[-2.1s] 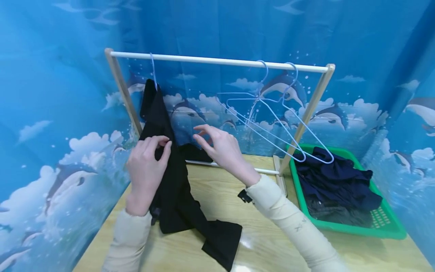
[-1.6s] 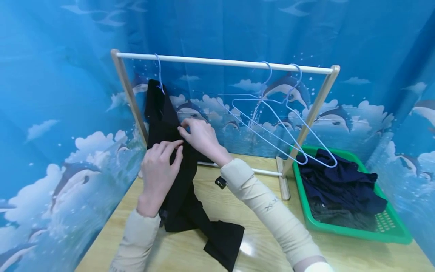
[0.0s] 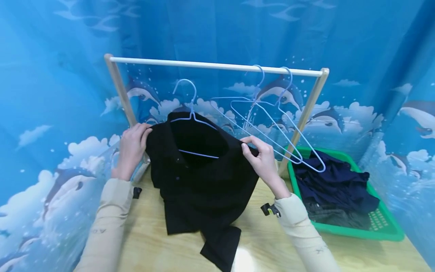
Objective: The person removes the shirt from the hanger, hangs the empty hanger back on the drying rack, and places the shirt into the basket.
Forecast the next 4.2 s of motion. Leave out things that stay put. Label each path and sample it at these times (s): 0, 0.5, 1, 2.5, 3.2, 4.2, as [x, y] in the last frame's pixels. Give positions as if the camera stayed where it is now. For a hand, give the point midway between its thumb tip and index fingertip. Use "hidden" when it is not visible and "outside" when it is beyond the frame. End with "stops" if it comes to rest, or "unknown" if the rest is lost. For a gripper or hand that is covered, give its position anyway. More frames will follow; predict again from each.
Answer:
black shirt: [203, 181] [216, 186] [232, 193] [231, 201] stops
light blue wire hanger: [194, 134] [213, 142] [235, 155] [232, 167] [227, 171] [205, 172]
left hand: [150, 127] [168, 140] [183, 157] [183, 163] [189, 161] [191, 161]
right hand: [240, 144] [263, 147] [288, 159] [277, 174] [268, 179] [281, 172]

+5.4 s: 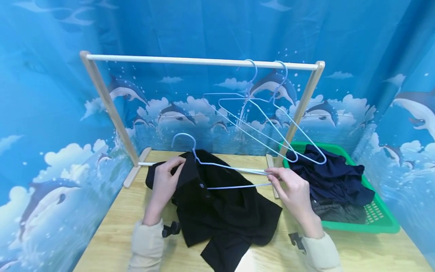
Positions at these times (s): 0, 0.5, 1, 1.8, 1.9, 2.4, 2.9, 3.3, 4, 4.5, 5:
light blue wire hanger: [203, 175] [223, 185] [237, 177] [267, 158] [271, 154] [259, 151] [244, 117] [225, 106] [224, 117] stops
left hand: [185, 162] [205, 168] [194, 164] [162, 159] [165, 160] [179, 161] [180, 162] [182, 163] [185, 164] [206, 172] [210, 173]
right hand: [266, 174] [256, 186] [279, 175] [313, 169] [314, 168] [296, 167] [277, 136] [256, 121] [245, 134] [207, 175] [219, 184]

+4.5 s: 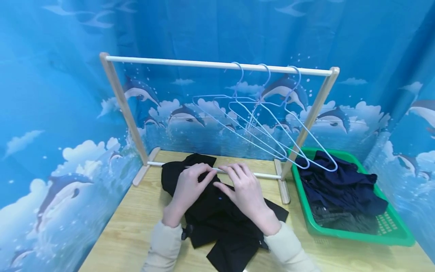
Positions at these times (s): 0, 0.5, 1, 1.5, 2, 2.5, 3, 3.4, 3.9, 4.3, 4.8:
black shirt: [220, 212] [220, 210] [230, 215] [235, 216] [231, 215] [232, 215] [233, 213] [242, 217] [241, 219] [239, 220] [238, 217]
left hand: [215, 173] [219, 174] [228, 190] [210, 198] [201, 175] [208, 188] [224, 171] [234, 211] [237, 218] [233, 215] [232, 211]
right hand: [217, 176] [228, 186] [255, 185] [281, 194] [259, 223] [250, 235] [247, 226] [257, 219] [243, 212] stops

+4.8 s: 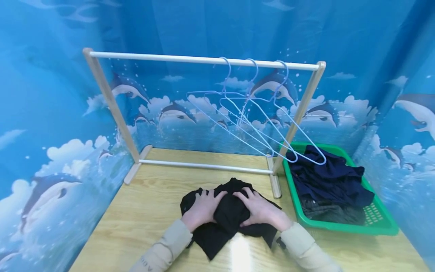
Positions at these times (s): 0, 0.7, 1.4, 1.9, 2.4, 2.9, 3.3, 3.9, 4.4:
black shirt: [230, 213] [232, 208] [308, 188] [349, 189] [339, 194] [336, 194] [332, 193] [331, 191] hidden
left hand: [224, 207] [225, 195] [297, 178] [344, 187] [332, 198] [327, 198] [321, 210] [320, 212] unknown
right hand: [238, 209] [243, 198] [322, 174] [369, 172] [355, 189] [342, 194] [342, 199] [337, 200] unknown

